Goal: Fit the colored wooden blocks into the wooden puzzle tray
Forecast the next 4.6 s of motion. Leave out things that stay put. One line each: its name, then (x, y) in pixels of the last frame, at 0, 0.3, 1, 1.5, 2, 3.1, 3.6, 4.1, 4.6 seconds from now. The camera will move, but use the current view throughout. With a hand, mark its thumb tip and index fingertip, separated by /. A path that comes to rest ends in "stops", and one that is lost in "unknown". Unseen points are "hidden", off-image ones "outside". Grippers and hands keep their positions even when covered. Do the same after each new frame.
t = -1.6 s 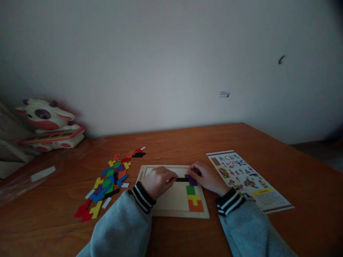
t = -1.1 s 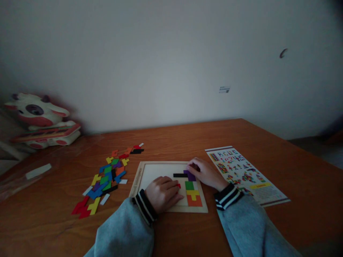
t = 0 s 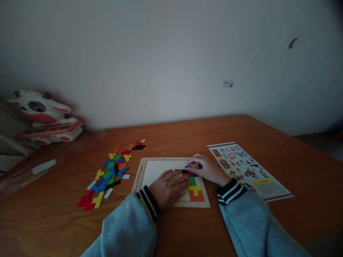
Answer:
yellow T-shaped block: (127, 157) (127, 157) (127, 157) (127, 157) (127, 157) (127, 157) (127, 162) (137, 160) (137, 160)
left hand: (183, 193)/(190, 183) (182, 191)/(188, 182) (182, 189)/(187, 183) (182, 189)/(189, 183) (182, 189)/(188, 183) (123, 160)/(125, 154) (129, 157)/(130, 156) (130, 154)/(129, 152) (130, 153)/(131, 152)
right hand: (187, 169)/(187, 167) (187, 168)/(188, 167) (188, 166)/(189, 167) (188, 166)/(189, 166) (188, 166)/(189, 167) (190, 161)/(188, 161) stops

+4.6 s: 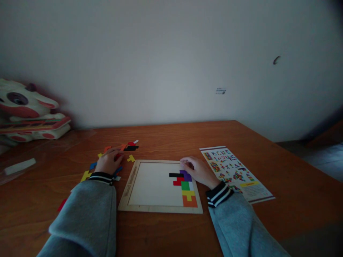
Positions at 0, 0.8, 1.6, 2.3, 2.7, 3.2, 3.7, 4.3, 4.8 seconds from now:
black bar block: (130, 149) (130, 150) (128, 157) hidden hidden (127, 154) (152, 163) (163, 167) (168, 166)
left hand: (121, 154)/(122, 153) (132, 160)/(135, 152) (131, 156)/(131, 155) (131, 156)/(131, 156) (129, 154)/(127, 154) (132, 152)/(131, 151) (160, 167)/(159, 168) (158, 170)/(164, 164) (161, 175)/(170, 167)

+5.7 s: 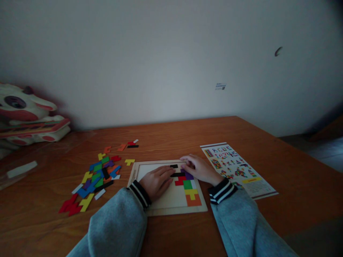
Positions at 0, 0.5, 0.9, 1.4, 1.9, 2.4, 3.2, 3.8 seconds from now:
left hand: (171, 180)/(177, 172) (169, 181)/(179, 175) (166, 182)/(178, 178) (169, 184)/(179, 178) (168, 183)/(179, 178) (170, 185)/(181, 181) (170, 186)/(182, 180) (158, 170)/(170, 164)

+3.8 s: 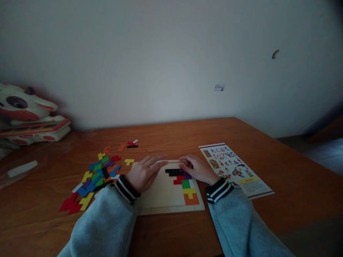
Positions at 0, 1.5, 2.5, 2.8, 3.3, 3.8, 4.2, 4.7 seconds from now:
purple L-shaped block: (106, 173) (106, 173) (109, 165) (112, 164) (123, 163) (122, 164) stops
left hand: (157, 169)/(169, 163) (139, 169)/(142, 164) (114, 163)/(113, 162) (118, 162)/(117, 158) (122, 163)/(123, 162) (124, 164)/(125, 159) (127, 165)/(130, 160) (126, 163)/(129, 160)

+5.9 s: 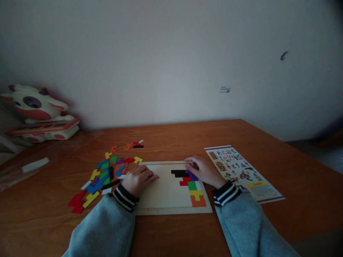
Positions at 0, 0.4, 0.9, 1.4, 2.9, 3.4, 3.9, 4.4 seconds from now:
purple L-shaped block: (152, 176) (161, 181) (161, 176) (161, 172) (172, 176) (172, 176) (170, 173) (170, 173)
left hand: (158, 176)/(154, 176) (162, 187)/(164, 180) (157, 180)/(164, 174) (162, 179)/(167, 174) (171, 192)/(175, 180) (172, 192)/(175, 180) (149, 167)/(153, 160) (125, 161)/(128, 160)
right hand: (187, 165)/(185, 162) (187, 165)/(185, 162) (187, 165)/(185, 162) (187, 165)/(185, 162) (184, 173)/(185, 162) (184, 175)/(185, 162) (185, 170)/(185, 163) (185, 169)/(185, 162)

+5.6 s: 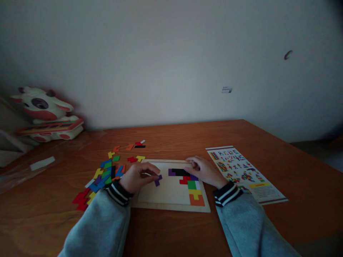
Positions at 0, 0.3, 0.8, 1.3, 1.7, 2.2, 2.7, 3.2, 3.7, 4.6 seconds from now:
purple T-shaped block: (158, 180) (174, 193) (175, 183) (176, 179) (177, 178) (179, 179) stops
left hand: (159, 177)/(159, 174) (175, 195)/(177, 193) (173, 199)/(178, 187) (173, 196)/(176, 185) (174, 197)/(177, 184) (175, 200)/(180, 184) (173, 193)/(177, 179) stops

